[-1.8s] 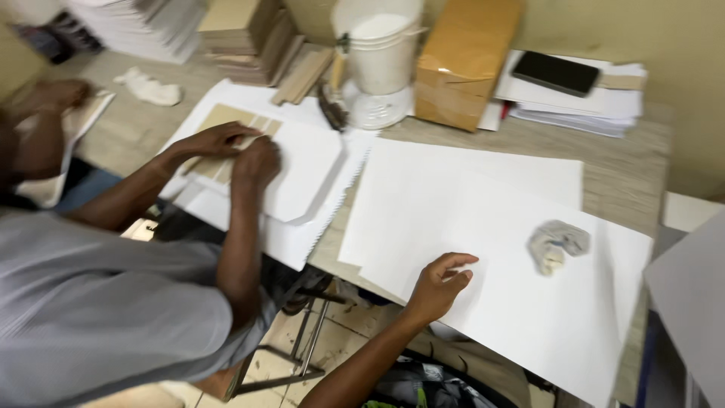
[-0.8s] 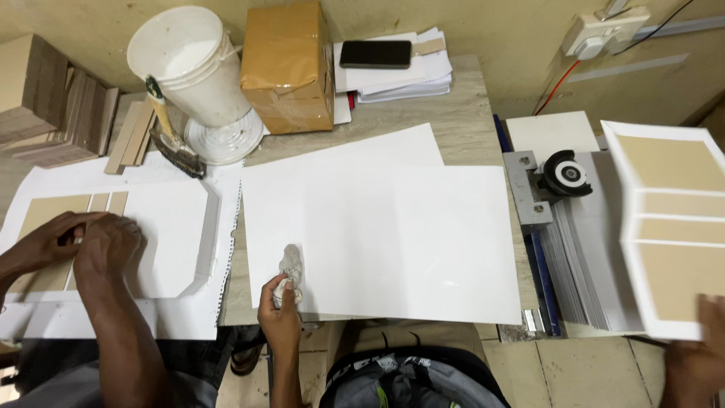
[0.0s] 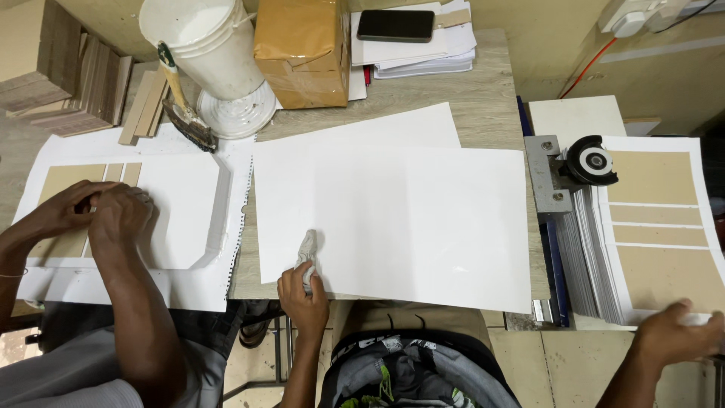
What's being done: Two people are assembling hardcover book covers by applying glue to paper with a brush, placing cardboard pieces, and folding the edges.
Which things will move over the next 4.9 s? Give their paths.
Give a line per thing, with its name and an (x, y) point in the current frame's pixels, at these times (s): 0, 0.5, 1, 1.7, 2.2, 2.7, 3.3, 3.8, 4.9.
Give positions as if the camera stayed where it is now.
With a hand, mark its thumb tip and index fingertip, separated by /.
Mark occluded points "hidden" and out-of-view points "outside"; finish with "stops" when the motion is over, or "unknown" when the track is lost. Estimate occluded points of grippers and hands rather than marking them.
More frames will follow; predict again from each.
crumpled whitish cloth rag: (307, 256) (311, 258) (311, 256) (311, 256) (302, 282) hidden hidden hidden (269, 324)
left hand: (311, 283)/(312, 271) (313, 284)/(316, 272) (314, 285)/(316, 272) (315, 285)/(316, 272) (307, 302)/(305, 301) (64, 197)/(97, 189) (132, 206)/(138, 170) (127, 205)/(136, 170) (289, 329)/(294, 324)
right hand: (688, 307)/(710, 319) (607, 280)/(638, 270) (612, 282)/(640, 278) (616, 285)/(642, 281) (621, 292)/(636, 291) (200, 215)/(204, 211) (141, 161)/(169, 134) (148, 164)/(173, 132) unknown

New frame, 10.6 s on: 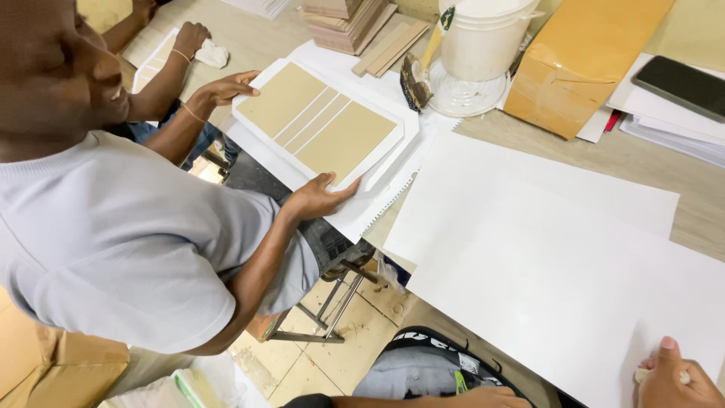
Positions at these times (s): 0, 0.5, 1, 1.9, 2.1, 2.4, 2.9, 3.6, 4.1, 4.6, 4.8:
crumpled whitish cloth rag: (657, 375) (602, 351) (653, 393) (724, 338) (719, 293) (697, 281) hidden hidden hidden (623, 231) (669, 273)
white book cover with cardboard panels: (315, 122) (315, 122) (557, 256) (545, 258) (547, 255) (543, 255) (540, 257) (535, 266) (528, 267) (524, 271) (527, 274)
right hand: (672, 343)/(647, 373) (608, 329)/(601, 309) (661, 359)/(664, 333) (722, 319)/(718, 295) (714, 272)/(696, 255) (688, 269)/(663, 267) (638, 296)/(649, 267) (654, 294)/(662, 267) (673, 291)/(667, 272) (628, 246)/(630, 236) (686, 283)/(677, 275)

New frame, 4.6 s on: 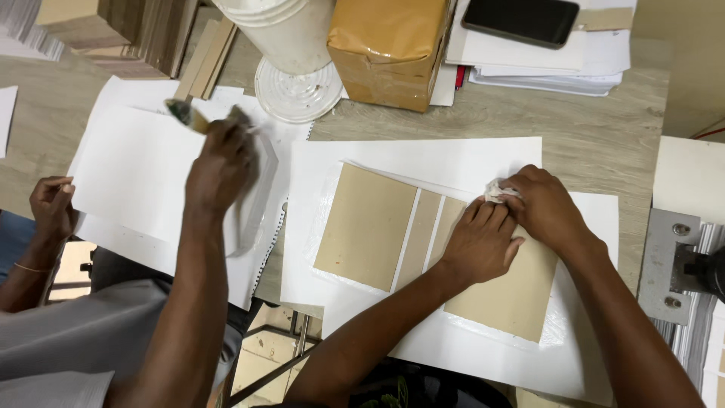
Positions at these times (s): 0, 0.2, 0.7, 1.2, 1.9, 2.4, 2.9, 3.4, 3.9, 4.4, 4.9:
crumpled whitish cloth rag: (498, 190) (549, 215) (547, 210) (535, 217) (537, 217) (515, 211) (533, 217) (531, 214) (445, 187) (439, 180) (419, 168)
left hand: (524, 245)/(514, 223) (520, 246)/(513, 218) (517, 246)/(507, 219) (506, 254)/(488, 206) (463, 236)/(449, 198) (453, 230)/(440, 199) (394, 211)/(382, 181) (445, 231)/(426, 185) (435, 219)/(427, 191) (395, 209)/(387, 190) (381, 209)/(385, 198)
right hand: (507, 205)/(506, 193) (565, 222)/(557, 215) (562, 220)/(551, 216) (554, 227)/(545, 220) (548, 234)/(534, 215) (535, 234)/(514, 210) (554, 236)/(537, 214) (539, 226)/(537, 215) (463, 208)/(456, 202) (449, 187)/(447, 188) (428, 185)/(432, 184)

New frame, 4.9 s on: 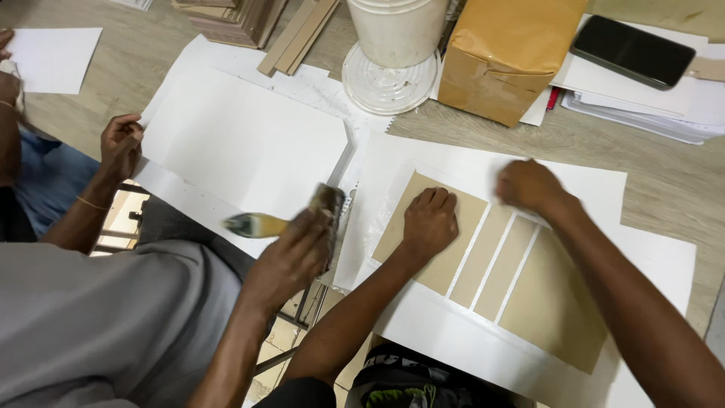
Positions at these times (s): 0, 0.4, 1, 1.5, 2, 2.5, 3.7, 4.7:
crumpled whitish cloth rag: (501, 181) (501, 185) (608, 239) (460, 171) (599, 233) (706, 263) stops
white book cover with cardboard panels: (495, 264) (496, 262) (494, 261) (498, 264) (495, 262) (496, 265) (511, 270) (470, 300)
left hand: (450, 215)/(455, 204) (442, 218)/(448, 214) (440, 217)/(446, 211) (431, 210)/(439, 214) (429, 208)/(435, 212) (491, 328)/(467, 286) (420, 310)/(417, 267) (510, 259)/(523, 253)
right hand: (501, 200)/(503, 200) (501, 199)/(501, 205) (604, 248)/(602, 244) (448, 207)/(431, 187) (583, 257)/(560, 243) (601, 227)/(596, 212) (659, 347)/(648, 325) (555, 332)/(569, 289)

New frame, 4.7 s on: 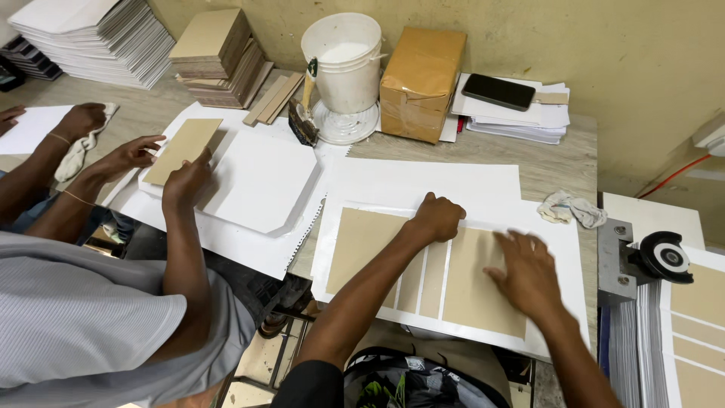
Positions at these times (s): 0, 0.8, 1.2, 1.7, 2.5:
crumpled whitish cloth rag: (570, 210) (570, 210) (570, 210) (522, 231) (526, 238)
left hand: (449, 233)/(459, 228) (469, 248)/(471, 237) (502, 267)/(509, 250) (483, 266)/(485, 243) (441, 249)/(447, 237)
right hand: (492, 281)/(494, 246) (516, 267)/(519, 260) (525, 260)/(531, 246) (507, 253)/(504, 253) (502, 275)/(503, 258)

